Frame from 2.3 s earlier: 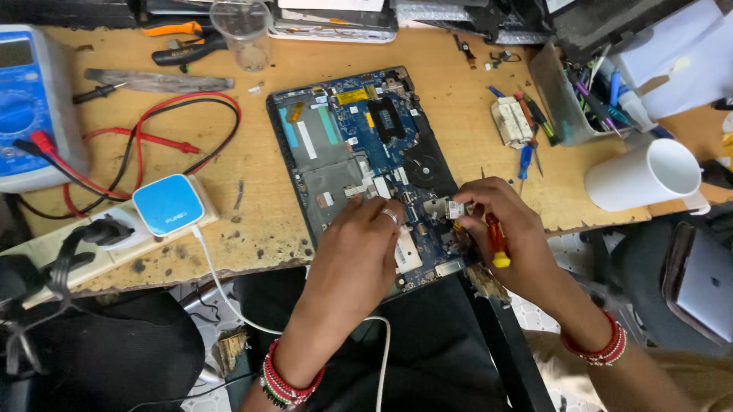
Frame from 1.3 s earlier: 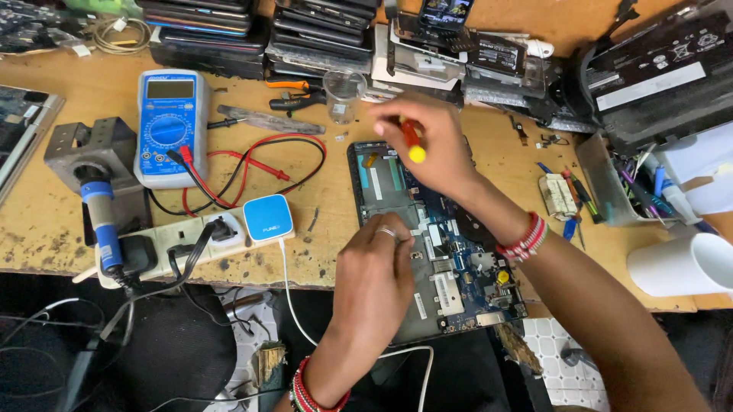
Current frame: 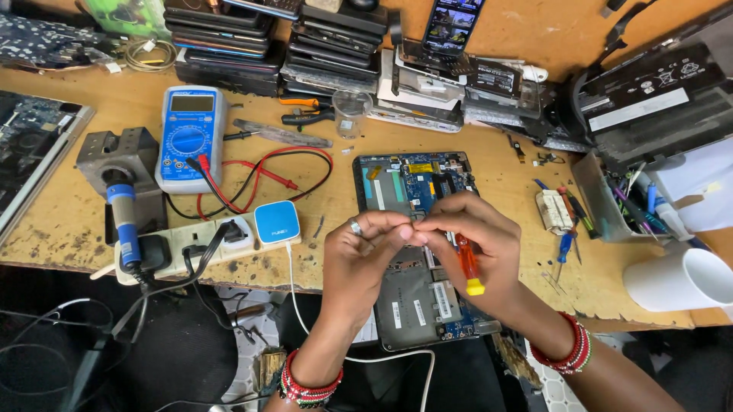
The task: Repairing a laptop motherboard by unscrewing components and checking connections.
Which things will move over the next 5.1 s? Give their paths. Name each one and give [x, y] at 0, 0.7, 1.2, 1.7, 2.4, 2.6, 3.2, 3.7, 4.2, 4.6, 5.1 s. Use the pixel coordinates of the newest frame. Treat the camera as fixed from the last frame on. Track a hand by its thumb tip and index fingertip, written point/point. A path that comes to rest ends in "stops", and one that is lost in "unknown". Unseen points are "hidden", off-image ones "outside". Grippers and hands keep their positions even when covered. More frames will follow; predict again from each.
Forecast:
red screwdriver with yellow cap: [468, 262] [458, 269] [439, 271] [401, 170] [366, 106] [397, 128] hidden hidden [499, 288] [485, 281] [485, 277]
left hand: [407, 231]/[409, 224] [407, 233]/[412, 213] [398, 233]/[395, 199] [368, 237]/[341, 186] [358, 228]/[352, 206] [357, 227]/[351, 209] [452, 280]/[458, 254] [452, 304]/[455, 269] [442, 296]/[443, 274] [439, 296]/[442, 261] [435, 298]/[437, 274]
right hand: [419, 233]/[420, 219] [418, 233]/[417, 216] [407, 228]/[409, 218] [380, 144]/[377, 138] [354, 98]/[361, 93] [372, 105]/[381, 101] outside outside [489, 278]/[469, 267] [483, 279]/[463, 270] [483, 284]/[461, 275]

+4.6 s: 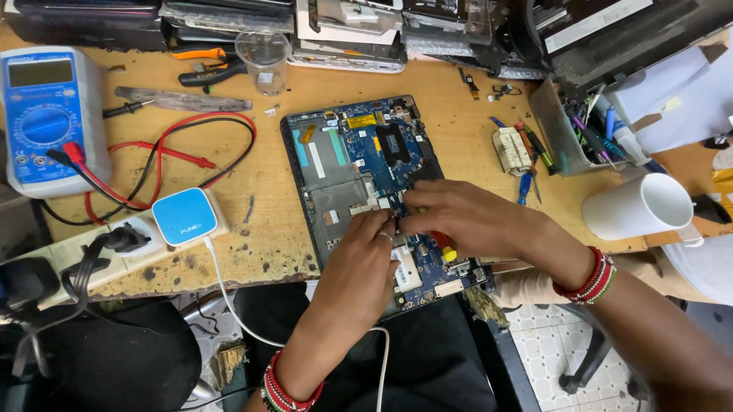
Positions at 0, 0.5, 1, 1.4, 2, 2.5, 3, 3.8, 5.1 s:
red screwdriver with yellow cap: [442, 243] [442, 238] [444, 243] [438, 244] [464, 216] [457, 292] [436, 315] [437, 312] [459, 305]
left hand: [393, 267]/[393, 227] [389, 269]/[389, 243] [399, 265]/[395, 243] [395, 264]/[390, 242] [397, 265]/[399, 239] [406, 252]/[402, 235] [406, 251]/[401, 230] [403, 252]/[400, 233] [415, 260]/[401, 243]
right hand: [440, 240]/[417, 234] [441, 246]/[415, 240] [444, 247]/[419, 242] [443, 250]/[420, 244] [434, 219]/[430, 209] [424, 265]/[437, 262] [419, 276]/[422, 274] [417, 273]/[423, 273] [430, 269]/[441, 268]

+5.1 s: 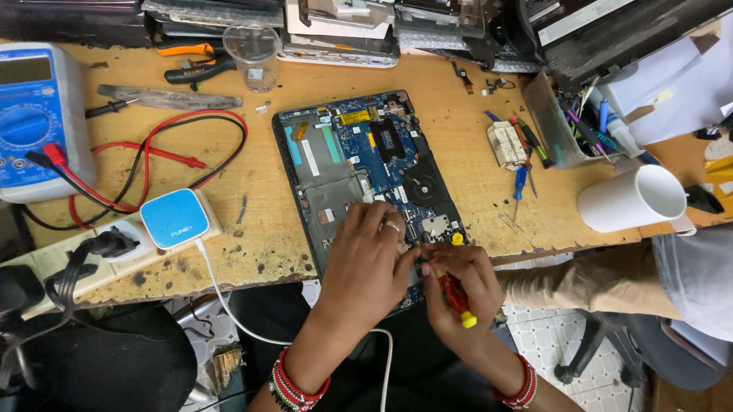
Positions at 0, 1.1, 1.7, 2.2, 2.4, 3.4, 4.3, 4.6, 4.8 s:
red screwdriver with yellow cap: [456, 296] [431, 284] [435, 278] [445, 281] [446, 274] [503, 242] [490, 276] [486, 276] [487, 283]
left hand: [410, 253]/[396, 237] [397, 241]/[392, 214] [395, 241]/[390, 217] [396, 242]/[391, 214] [395, 242]/[391, 214] [401, 245]/[396, 223] [404, 251]/[408, 230] [401, 257]/[416, 242] [401, 259]/[416, 245]
right hand: [426, 262]/[437, 260] [420, 257]/[413, 244] [412, 250]/[413, 241] [420, 247]/[419, 242] [419, 249]/[421, 242] [470, 220]/[478, 212] [449, 262]/[458, 254] [444, 263]/[452, 255] [443, 270]/[452, 264]

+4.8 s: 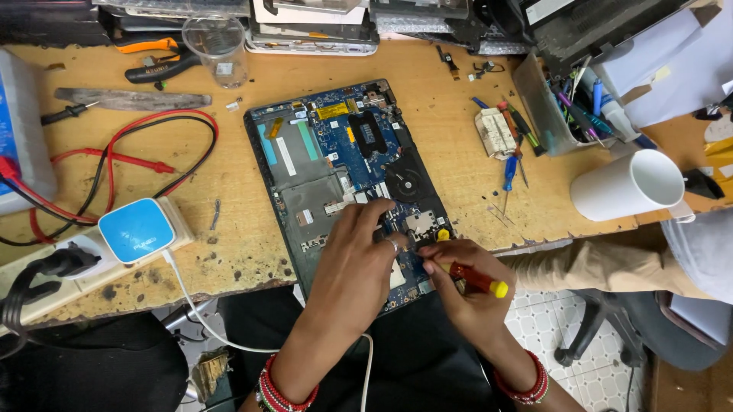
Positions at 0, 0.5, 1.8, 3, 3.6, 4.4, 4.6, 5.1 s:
red screwdriver with yellow cap: [474, 278] [470, 285] [430, 278] [426, 268] [463, 280] [489, 278] [485, 282] [482, 276]
left hand: [383, 256]/[399, 241] [382, 258]/[404, 237] [384, 247]/[392, 235] [389, 255]/[389, 230] [391, 259]/[392, 227] [401, 263]/[403, 242] stops
right hand: [429, 265]/[437, 259] [423, 266]/[433, 262] [404, 247]/[410, 239] [410, 250]/[416, 245] [440, 245]/[443, 244] [464, 244]/[464, 238] [462, 248]/[459, 239] [464, 240]/[461, 227]

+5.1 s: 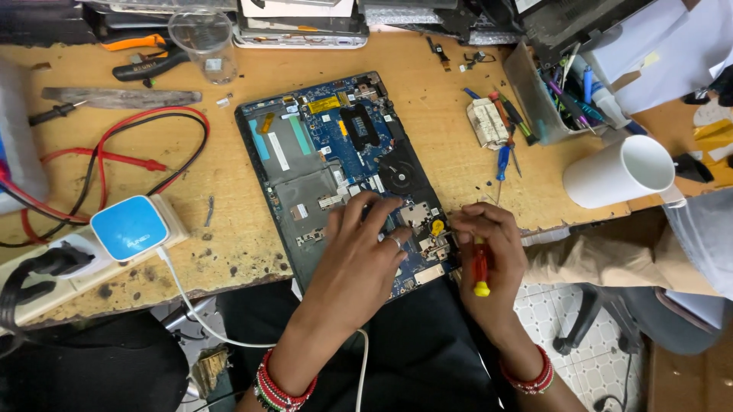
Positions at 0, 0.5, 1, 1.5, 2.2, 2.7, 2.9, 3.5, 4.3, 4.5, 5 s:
red screwdriver with yellow cap: [481, 269] [453, 111] [446, 143] [434, 153] [432, 125] [373, 110] [373, 109] [379, 109] [370, 103] [366, 104] [376, 100]
right hand: [463, 233]/[460, 220] [435, 121]/[431, 113] [404, 146]/[401, 134] [400, 143]/[403, 135] [407, 103]/[392, 98] [349, 106]/[336, 91] [350, 105]/[342, 94] [378, 105]/[338, 82] [358, 97]/[346, 89] [357, 93]/[349, 89] [376, 97]/[358, 89]

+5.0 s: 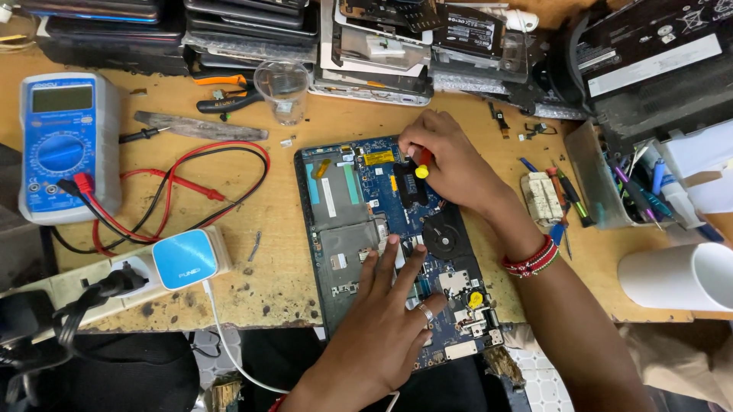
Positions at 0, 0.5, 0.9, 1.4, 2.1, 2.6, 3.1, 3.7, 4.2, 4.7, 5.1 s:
red screwdriver with yellow cap: [424, 161] [420, 158] [418, 164] [420, 167] [419, 162] [413, 161] [429, 151] [443, 126] [433, 152] [433, 148] [444, 145]
right hand: [424, 158]/[407, 150] [399, 158]/[416, 149] [401, 157]/[410, 153] [411, 154]/[416, 154] [408, 157]/[415, 155] [406, 150]/[416, 152] [416, 144]/[425, 144] [411, 117]/[408, 120] [403, 155]/[415, 145] [410, 153]/[416, 148] [415, 150]/[426, 151]

